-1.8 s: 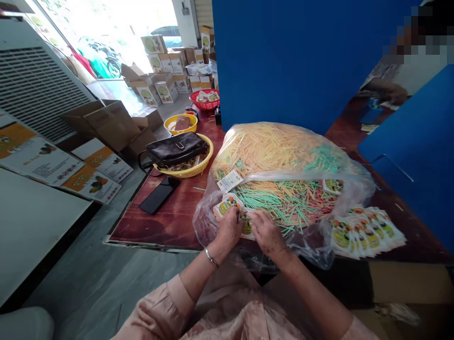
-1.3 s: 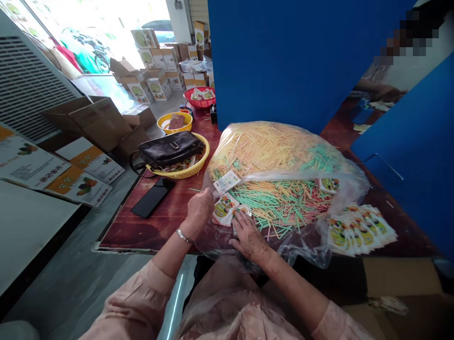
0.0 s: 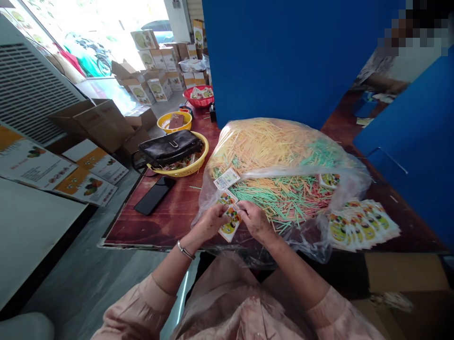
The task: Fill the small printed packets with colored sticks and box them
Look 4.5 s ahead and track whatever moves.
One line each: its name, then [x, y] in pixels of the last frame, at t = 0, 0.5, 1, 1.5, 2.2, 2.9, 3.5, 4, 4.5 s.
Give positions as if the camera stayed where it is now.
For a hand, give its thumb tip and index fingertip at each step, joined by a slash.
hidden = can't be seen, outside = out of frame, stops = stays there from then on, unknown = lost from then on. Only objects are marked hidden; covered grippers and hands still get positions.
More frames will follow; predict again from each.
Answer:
small printed packet: [230, 225] [221, 209] [221, 204] [230, 208] [247, 214] [252, 211] [257, 220] [258, 220] [265, 221]
small bunch of colored sticks: hidden hidden hidden hidden [264, 181] [273, 183] [276, 186] [278, 191] hidden
left hand: [231, 217]/[230, 217] [215, 200]/[218, 198] [211, 194]/[213, 196] [229, 203]/[226, 203] [248, 208]/[245, 208] [250, 206]/[249, 213] [260, 212]/[258, 219] [262, 211]/[259, 219] [265, 211]/[262, 210]
right hand: [241, 210]/[236, 204] [234, 206]/[231, 203] [246, 192]/[243, 191] [243, 193]/[242, 193] [262, 181]/[259, 180] [269, 185]/[267, 186] [273, 190]/[270, 191] [274, 193]/[271, 194] [267, 201]/[255, 196]

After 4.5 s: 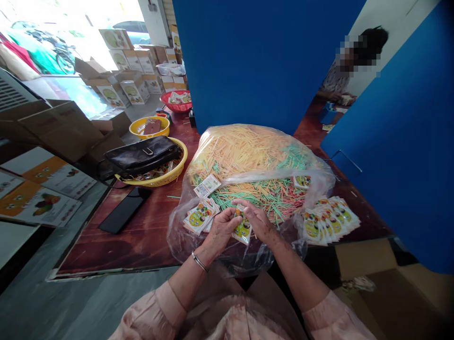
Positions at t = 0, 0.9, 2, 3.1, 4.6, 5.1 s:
stack of filled printed packets: [330, 220] [324, 221] [338, 226] [342, 220] [344, 222] [334, 219]
left hand: [242, 218]/[240, 217] [308, 225]/[307, 218] [325, 231]/[327, 213] [337, 239]/[329, 202] [342, 238]/[338, 207] [337, 235]/[335, 214]
right hand: [244, 208]/[233, 203] [336, 200]/[341, 196] [336, 231]/[346, 214] [349, 234]/[342, 207] [346, 233]/[337, 208] [332, 238]/[330, 210]

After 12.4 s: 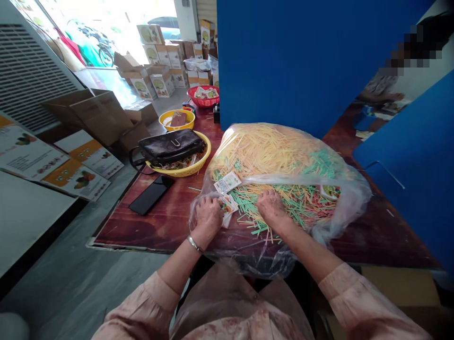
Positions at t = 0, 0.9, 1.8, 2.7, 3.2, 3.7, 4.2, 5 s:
small printed packet: [226, 207] [226, 213] hidden [256, 223] [258, 222] [262, 224] [263, 227] [265, 220]
small bunch of colored sticks: hidden hidden hidden [284, 187] [279, 192] [288, 190] [286, 200] hidden
right hand: [265, 202]/[263, 200] [265, 201]/[265, 199] [272, 198]/[268, 198] [277, 191]/[272, 194] [275, 192]/[275, 197] [284, 191]/[276, 193] [280, 199]/[272, 200] [281, 194]/[262, 202]

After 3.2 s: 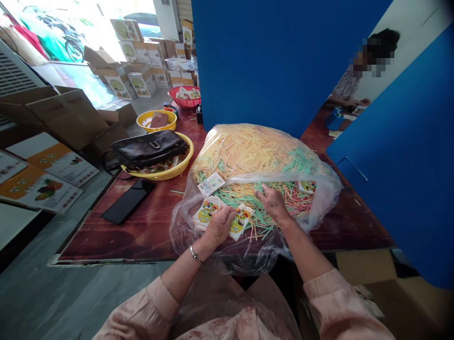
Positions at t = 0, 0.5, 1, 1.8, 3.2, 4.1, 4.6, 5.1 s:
small printed packet: [240, 221] [244, 222] [245, 226] [246, 218] [298, 218] [330, 232] stops
small printed packet: hidden hidden hidden hidden [212, 213] [212, 213] [212, 213] [239, 217]
left hand: [235, 213]/[236, 219] [239, 213]/[241, 219] [241, 215]/[241, 220] [242, 211]/[244, 214] [250, 215]/[249, 215] [207, 209]/[203, 205] [203, 205]/[206, 204] [234, 211]/[232, 218]
right hand: [257, 191]/[257, 195] [263, 189]/[256, 191] [259, 196]/[253, 198] [260, 191]/[243, 201] [300, 216]/[295, 212] [255, 199]/[253, 199] [255, 199]/[252, 198] [267, 188]/[264, 190]

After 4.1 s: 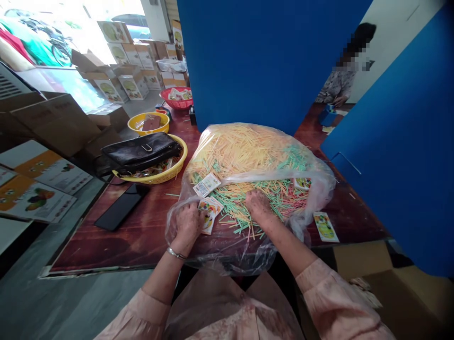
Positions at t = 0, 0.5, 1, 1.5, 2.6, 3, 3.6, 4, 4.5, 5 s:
small printed packet: [208, 215] [208, 214] [235, 217] [243, 221] [246, 225] [249, 211] [234, 196] [221, 208] [241, 226] [252, 224]
small bunch of colored sticks: hidden hidden [268, 187] [274, 184] [253, 203] [253, 194] hidden hidden hidden hidden
left hand: [204, 211]/[199, 207] [199, 206]/[202, 205] [230, 211]/[228, 218] [239, 216]/[240, 221] [246, 216]/[242, 219] [249, 206]/[247, 207] [233, 188]/[233, 190] [219, 203]/[216, 204] [236, 220]/[235, 223] [250, 220]/[247, 219]
right hand: [251, 198]/[249, 198] [251, 198]/[249, 197] [262, 186]/[260, 189] [267, 186]/[259, 187] [252, 201]/[243, 199] [259, 190]/[253, 180] [240, 222]/[236, 222] [229, 229]/[229, 230] [262, 196]/[274, 181] [254, 219]/[256, 201]

